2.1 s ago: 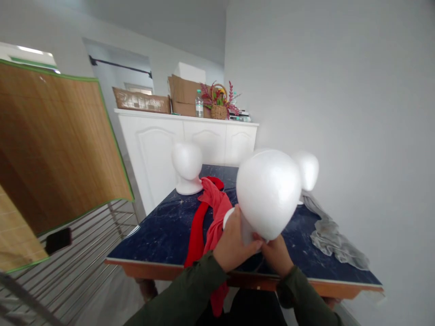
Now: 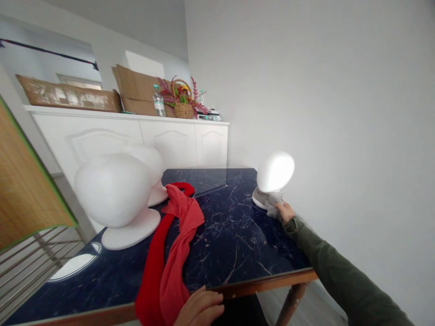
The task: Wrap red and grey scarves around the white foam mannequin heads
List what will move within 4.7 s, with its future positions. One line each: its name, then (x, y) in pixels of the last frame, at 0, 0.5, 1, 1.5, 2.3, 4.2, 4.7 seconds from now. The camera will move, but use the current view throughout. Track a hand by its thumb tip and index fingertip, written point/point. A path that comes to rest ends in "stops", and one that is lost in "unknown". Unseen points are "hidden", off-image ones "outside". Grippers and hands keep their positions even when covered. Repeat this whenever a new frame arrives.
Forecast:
white foam mannequin head: (274, 177) (258, 213) (265, 225) stops
grey scarf: (274, 206) (274, 263) (264, 285) (254, 291) (227, 258) (263, 134) (155, 253)
right hand: (275, 200)/(272, 204) (270, 274)/(259, 258) (267, 312)/(252, 279) (259, 254)/(266, 272) (279, 240)/(273, 233) unknown

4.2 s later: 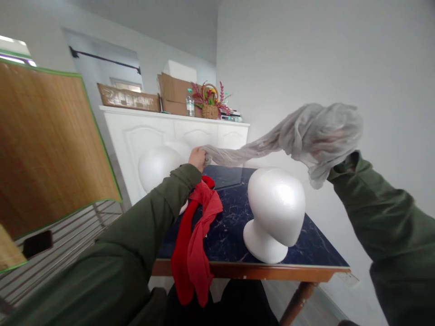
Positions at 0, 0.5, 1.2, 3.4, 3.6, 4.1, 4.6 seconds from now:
grey scarf: (285, 138) (201, 216) (208, 231) stops

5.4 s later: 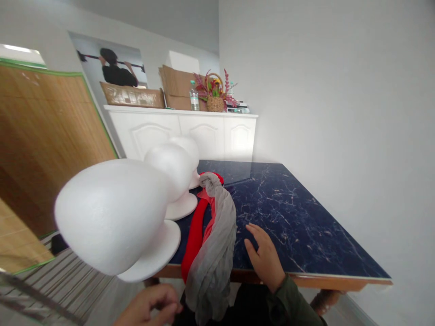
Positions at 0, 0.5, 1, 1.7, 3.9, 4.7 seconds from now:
white foam mannequin head: (117, 217) (160, 198) (203, 179) (271, 186) (280, 194) (280, 194)
grey scarf: (217, 239) (217, 239) (217, 239) (217, 239) (284, 157) (282, 165)

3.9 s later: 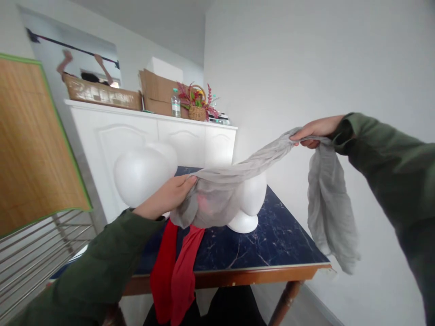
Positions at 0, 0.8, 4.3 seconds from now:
grey scarf: (251, 167) (251, 173) (256, 231)
left hand: (199, 178)/(202, 183) (195, 156)/(210, 169) (241, 236)/(246, 225)
right hand: (286, 140)/(297, 144) (287, 155)/(299, 162) (240, 234)/(241, 241)

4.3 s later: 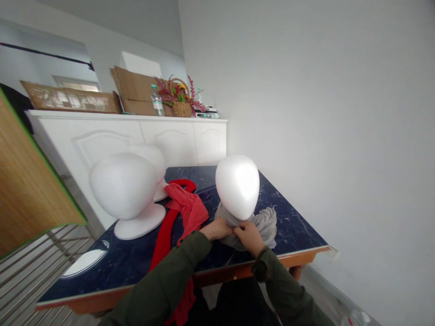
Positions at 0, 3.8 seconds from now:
left hand: (236, 231)/(241, 220) (213, 241)/(216, 236)

